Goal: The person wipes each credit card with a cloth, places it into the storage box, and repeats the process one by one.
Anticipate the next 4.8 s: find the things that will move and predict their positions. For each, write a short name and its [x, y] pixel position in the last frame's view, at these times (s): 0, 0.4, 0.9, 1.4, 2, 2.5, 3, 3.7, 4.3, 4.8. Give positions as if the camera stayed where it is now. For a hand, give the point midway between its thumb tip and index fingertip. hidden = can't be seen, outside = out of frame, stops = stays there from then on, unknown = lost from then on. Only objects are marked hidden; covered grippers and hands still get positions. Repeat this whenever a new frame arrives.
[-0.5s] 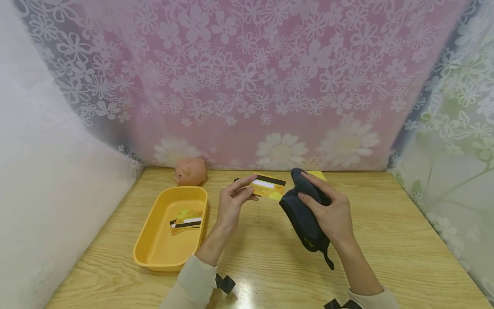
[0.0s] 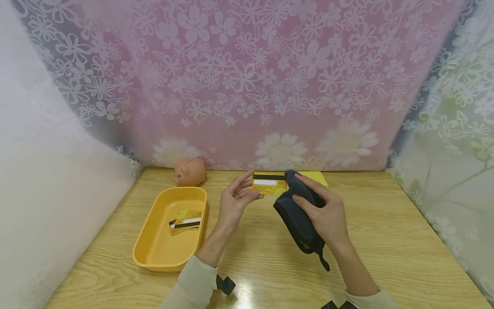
yellow credit card with black stripe: [269, 185] [274, 185] [280, 188] [273, 188] [271, 184] [278, 187] [279, 187] [273, 187] [277, 186] [280, 187]
dark navy cloth: [299, 217] [283, 225] [277, 230] [291, 223] [303, 217] [280, 228] [280, 228] [305, 218] [280, 227] [280, 228]
left hand: [262, 181] [267, 185] [270, 189] [268, 187] [264, 185] [269, 188] [270, 189] [266, 186] [268, 187] [271, 190]
right hand: [300, 186] [282, 196] [274, 201] [288, 193] [303, 185] [277, 200] [278, 199] [305, 184] [278, 199] [277, 200]

